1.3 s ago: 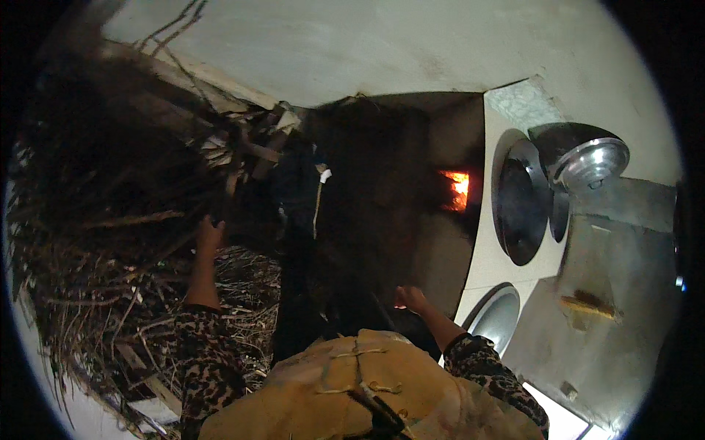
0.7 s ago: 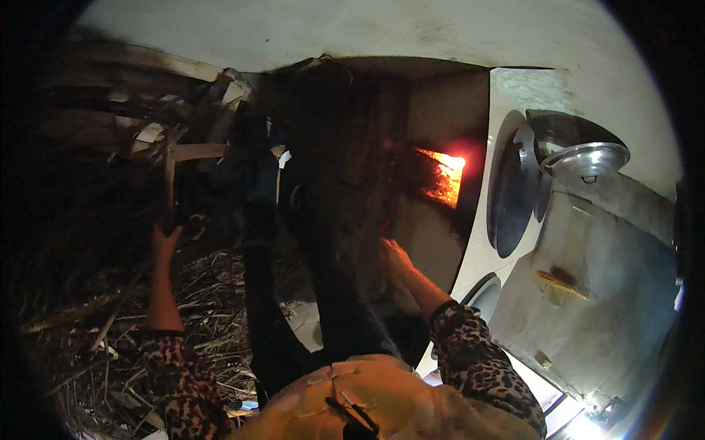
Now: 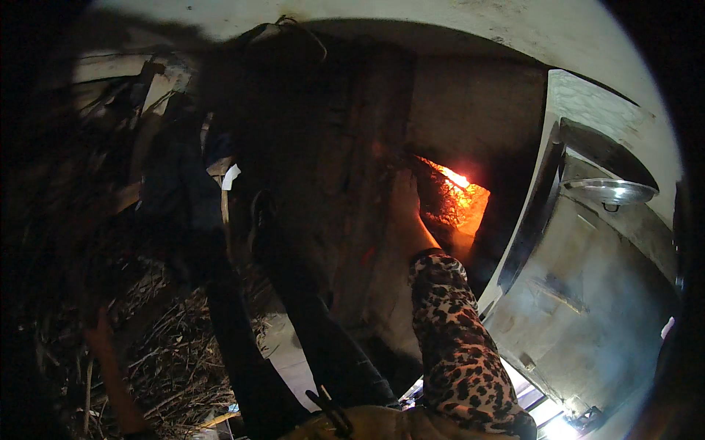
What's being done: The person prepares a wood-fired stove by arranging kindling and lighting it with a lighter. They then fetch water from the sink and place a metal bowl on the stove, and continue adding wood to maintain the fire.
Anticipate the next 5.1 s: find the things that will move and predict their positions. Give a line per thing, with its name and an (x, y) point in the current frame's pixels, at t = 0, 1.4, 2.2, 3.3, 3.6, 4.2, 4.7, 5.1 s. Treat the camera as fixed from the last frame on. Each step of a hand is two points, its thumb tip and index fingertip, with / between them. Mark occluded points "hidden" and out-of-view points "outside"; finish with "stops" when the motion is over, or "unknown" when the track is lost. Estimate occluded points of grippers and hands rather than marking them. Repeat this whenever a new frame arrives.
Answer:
small wooden chair: (116, 236) (114, 241) (128, 257) (162, 270) (179, 259) (197, 371) hidden hidden
dark blue plaid cloth: (182, 192) (181, 202) (179, 205) (208, 216) (234, 222) (252, 224) (112, 377) hidden
bunch of kindling twigs: (443, 198) (455, 193) (461, 212) (461, 212) (461, 212) hidden hidden hidden
left hand: (100, 308)/(91, 314) (97, 316)/(88, 316) (161, 334)/(145, 309) (253, 338)/(213, 303) (291, 344)/(230, 296) (259, 430)/(241, 407) outside/(205, 439) outside
right hand: (391, 190)/(399, 172) (432, 193)/(434, 187) (304, 238)/(301, 212) (213, 297)/(204, 283) (241, 285)/(244, 283) outside unknown

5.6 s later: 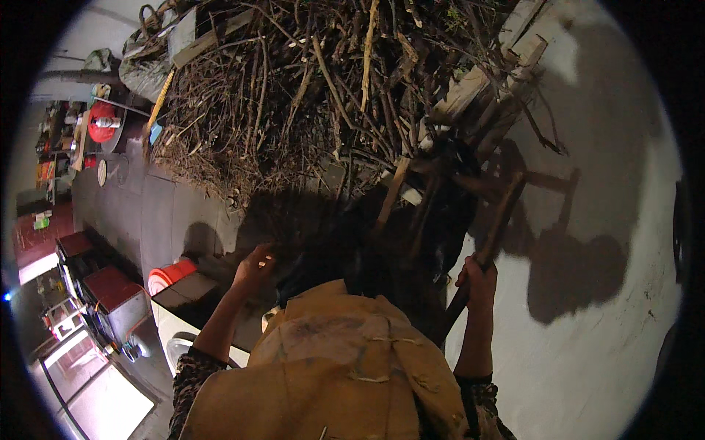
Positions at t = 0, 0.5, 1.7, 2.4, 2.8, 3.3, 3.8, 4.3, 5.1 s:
small wooden chair: (446, 220) (430, 209) (276, 264) (324, 252) (336, 225) (347, 204) (350, 201) (325, 214) (314, 222)
dark blue plaid cloth: (449, 214) (440, 210) (289, 217) (316, 235) (334, 228) (338, 221) (338, 221) (332, 224) (331, 238)
left hand: (274, 260)/(271, 244) (287, 260)/(282, 245) (264, 290)/(267, 280) (363, 285)/(364, 281) (413, 246)/(406, 242) (410, 249)/(404, 244) (391, 257)/(389, 253) stops
right hand: (467, 257)/(469, 259) (465, 248)/(468, 250) (358, 256)/(349, 243) (365, 236)/(360, 237) (375, 202)/(376, 202) (381, 170)/(372, 169) (375, 179)/(379, 168) (354, 195)/(354, 194) (342, 219)/(341, 215)

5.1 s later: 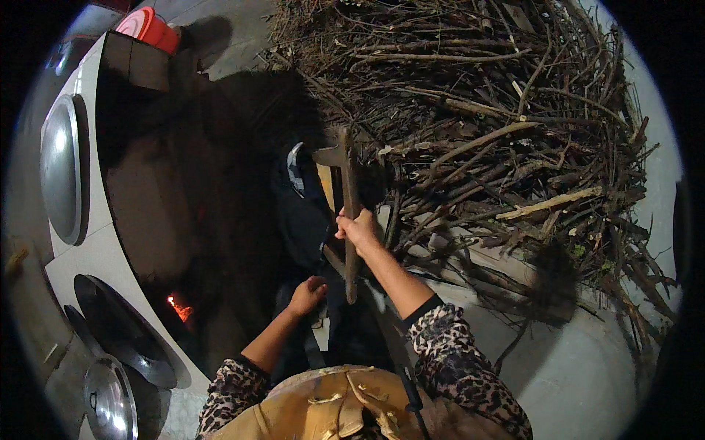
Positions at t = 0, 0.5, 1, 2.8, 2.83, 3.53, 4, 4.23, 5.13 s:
small wooden chair: (336, 207) (383, 182) (388, 185) (369, 176) stops
dark blue plaid cloth: (300, 203) (328, 179) (338, 169) (319, 269) (318, 269) (341, 242) (320, 258) (339, 249) (416, 162)
left hand: (324, 286)/(323, 281) (310, 285)/(309, 279) (311, 283)/(310, 276) (309, 307)/(324, 296) (312, 312)/(326, 302) (281, 260)/(290, 252) (317, 354)/(322, 343) (327, 385)/(338, 369) (285, 215)/(273, 190)
right hand: (340, 218)/(343, 214) (420, 187)/(423, 191) (433, 186)/(458, 180) (341, 240)/(354, 236) (337, 245)/(346, 244) (287, 333)/(280, 308) (335, 279)/(317, 254) (349, 250)/(343, 249) (471, 223)/(448, 214)

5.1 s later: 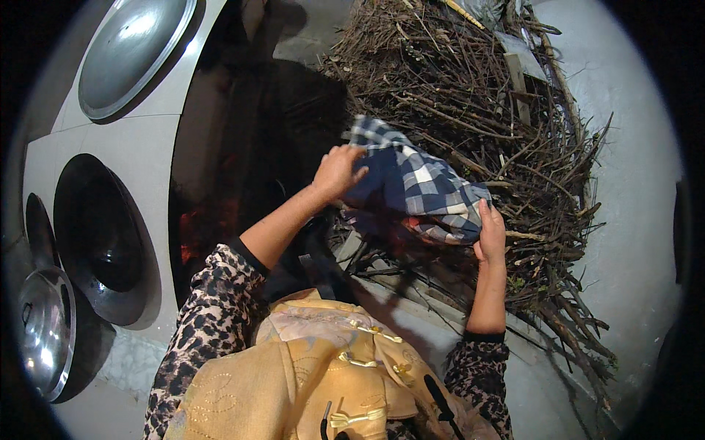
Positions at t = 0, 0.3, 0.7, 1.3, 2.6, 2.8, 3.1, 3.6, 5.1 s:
dark blue plaid cloth: (416, 187) (431, 195) (422, 219) (385, 184) (385, 184) (385, 184) (385, 184) hidden hidden
left hand: (366, 173)/(364, 155) (420, 241)/(432, 192) (453, 247)/(459, 225) (312, 243)/(302, 226) (280, 167)/(279, 166) (292, 157)/(290, 156) (299, 161)/(297, 160) (293, 152)/(290, 148) (250, 197)/(245, 197)
right hand: (482, 201)/(470, 197) (493, 214)/(480, 210) (430, 272)/(447, 247) (400, 199)/(415, 190) (375, 167)/(376, 169) (366, 151)/(367, 150) (356, 148)/(358, 138) (343, 143)/(346, 138) (357, 119)/(364, 119)

